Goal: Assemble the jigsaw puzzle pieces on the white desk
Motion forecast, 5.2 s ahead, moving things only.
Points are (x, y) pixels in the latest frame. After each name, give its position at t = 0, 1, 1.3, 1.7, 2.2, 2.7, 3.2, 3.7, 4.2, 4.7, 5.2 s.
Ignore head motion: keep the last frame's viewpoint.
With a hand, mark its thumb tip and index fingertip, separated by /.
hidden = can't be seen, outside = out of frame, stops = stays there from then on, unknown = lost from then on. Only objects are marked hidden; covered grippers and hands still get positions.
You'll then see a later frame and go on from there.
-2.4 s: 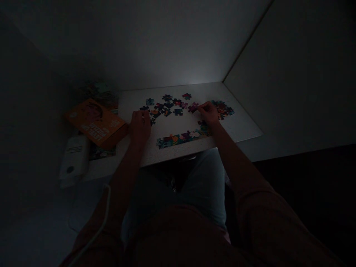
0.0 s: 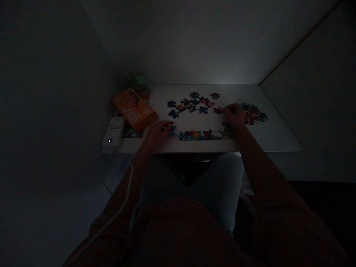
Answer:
left hand: (171, 127)/(173, 123) (177, 137)/(176, 133) (176, 137)/(177, 132) (176, 136)/(177, 130) (176, 136)/(173, 124) stops
right hand: (221, 107)/(226, 110) (222, 106)/(226, 109) (225, 107)/(228, 106) (217, 109)/(222, 106) (214, 110)/(221, 107) (214, 113)/(220, 107) (214, 113)/(219, 108) (214, 113)/(219, 109) (223, 106)/(227, 108) (228, 105)/(233, 107) (225, 105)/(228, 106)

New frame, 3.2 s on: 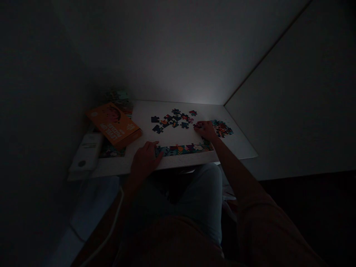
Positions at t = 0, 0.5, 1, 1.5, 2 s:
right hand: (194, 128)/(197, 124) (194, 128)/(198, 124) (201, 123)/(205, 124) (205, 122)/(209, 123) (203, 122)/(205, 123)

